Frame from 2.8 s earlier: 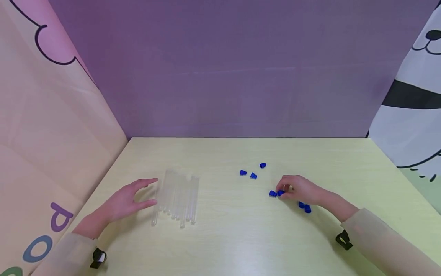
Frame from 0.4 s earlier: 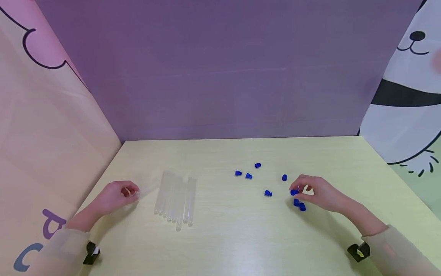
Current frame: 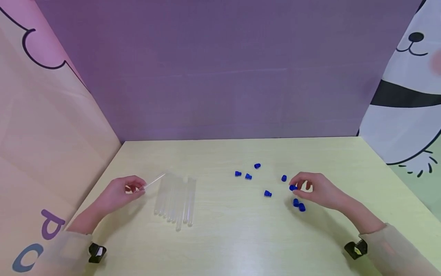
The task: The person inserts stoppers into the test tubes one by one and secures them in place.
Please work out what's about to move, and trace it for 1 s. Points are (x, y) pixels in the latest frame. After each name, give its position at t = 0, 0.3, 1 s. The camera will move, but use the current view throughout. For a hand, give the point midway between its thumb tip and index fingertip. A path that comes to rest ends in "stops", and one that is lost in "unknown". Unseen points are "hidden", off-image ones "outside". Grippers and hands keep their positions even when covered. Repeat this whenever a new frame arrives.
clear test tube: (145, 187) (155, 188) (180, 191)
blue stopper: (293, 187) (290, 183) (281, 181)
left hand: (142, 188) (152, 189) (178, 192)
right hand: (283, 189) (280, 184) (271, 183)

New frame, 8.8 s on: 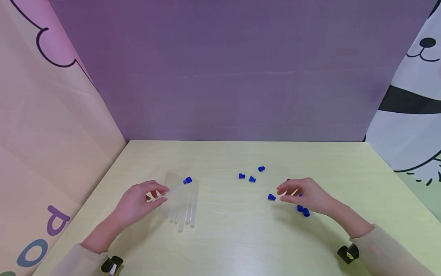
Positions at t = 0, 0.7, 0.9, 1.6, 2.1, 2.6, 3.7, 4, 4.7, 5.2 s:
clear test tube: (167, 193) (153, 195) (146, 199) (140, 201) stops
blue stopper: (187, 180) (173, 177) (166, 176) (157, 178) (153, 179) (148, 178) hidden hidden hidden hidden
blue stopper: (300, 208) (300, 208) (300, 208) (300, 208) (300, 208) (300, 208) (300, 208) (299, 208) (287, 199) (287, 199)
left hand: (163, 194) (153, 194) (148, 194) (142, 194) (143, 195) (142, 195) (157, 186) (164, 186) (170, 189) (163, 191)
right hand: (271, 195) (277, 196) (278, 197) (281, 197) (287, 197) (294, 200) (297, 207) (296, 211) (294, 213) (292, 208)

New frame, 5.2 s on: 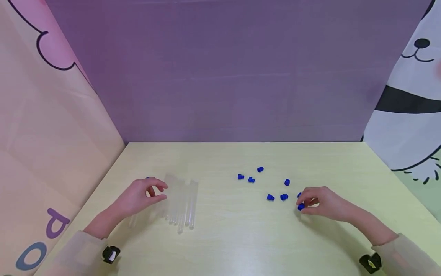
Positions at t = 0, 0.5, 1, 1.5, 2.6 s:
blue stopper: (301, 206) (295, 202) (288, 199) (283, 196) (275, 196)
left hand: (162, 192) (156, 193) (151, 192) (153, 186) (161, 185)
right hand: (291, 208) (285, 203) (278, 200) (274, 198) (266, 198)

